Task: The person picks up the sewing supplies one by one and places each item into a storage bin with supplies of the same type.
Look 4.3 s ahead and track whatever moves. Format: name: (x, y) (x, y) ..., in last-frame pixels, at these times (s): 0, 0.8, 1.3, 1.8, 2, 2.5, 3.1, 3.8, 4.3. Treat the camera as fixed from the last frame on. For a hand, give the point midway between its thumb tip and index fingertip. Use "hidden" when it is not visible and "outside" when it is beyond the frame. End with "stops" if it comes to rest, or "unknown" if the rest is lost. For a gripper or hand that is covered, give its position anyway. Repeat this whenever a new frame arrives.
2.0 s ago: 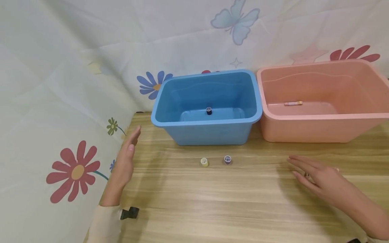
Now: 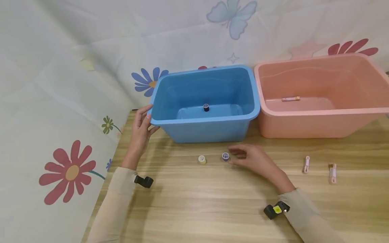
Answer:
purple thread spool: (226, 157) (226, 156) (224, 155) (230, 152) (235, 153) (234, 151) (239, 141) (241, 128) (243, 100)
right hand: (224, 155) (220, 155) (218, 154) (225, 152) (229, 152) (230, 150) (235, 142) (237, 130) (237, 103)

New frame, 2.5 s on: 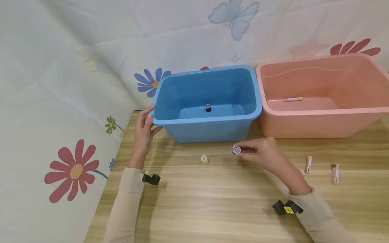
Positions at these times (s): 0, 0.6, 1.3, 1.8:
purple thread spool: (236, 151) (241, 141) (243, 127) (245, 99)
right hand: (232, 150) (237, 141) (239, 130) (239, 102)

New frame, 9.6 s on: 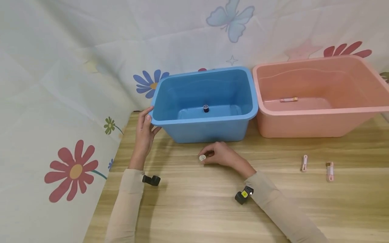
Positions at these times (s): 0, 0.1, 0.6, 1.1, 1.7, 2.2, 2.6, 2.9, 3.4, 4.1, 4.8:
yellow thread spool: (202, 159) (203, 158) (202, 153) (204, 148) (211, 143) (213, 141) (218, 138) (220, 138) (223, 139) (232, 124) (234, 95)
right hand: (197, 158) (197, 158) (196, 152) (198, 149) (204, 144) (207, 141) (212, 139) (213, 138) (215, 139) (225, 125) (227, 99)

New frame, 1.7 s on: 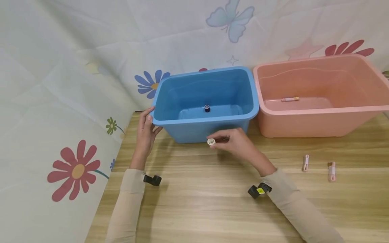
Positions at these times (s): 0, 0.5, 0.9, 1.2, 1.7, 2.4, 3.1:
yellow thread spool: (211, 142) (214, 140) (218, 138) (221, 138) (223, 139) (232, 123) (235, 95)
right hand: (205, 143) (208, 140) (212, 139) (214, 138) (216, 139) (226, 125) (228, 98)

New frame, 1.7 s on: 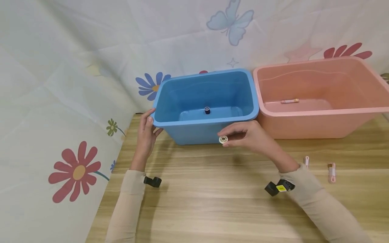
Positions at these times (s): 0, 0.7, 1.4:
yellow thread spool: (224, 140) (233, 124) (235, 96)
right hand: (216, 140) (226, 126) (228, 100)

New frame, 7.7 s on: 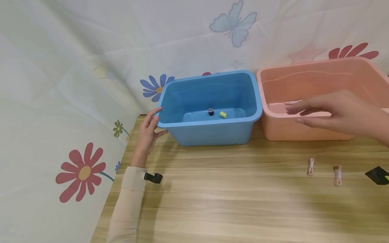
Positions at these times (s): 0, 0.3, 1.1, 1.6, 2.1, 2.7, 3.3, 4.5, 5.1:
pink embroidery floss skein: (311, 167) (311, 167) (311, 167) (311, 167) (311, 167) (307, 164) (308, 164) (304, 151) (303, 148)
right hand: (287, 118) (305, 129) (316, 147) (307, 159) (304, 164) (301, 164) (299, 165) (300, 153) (300, 149)

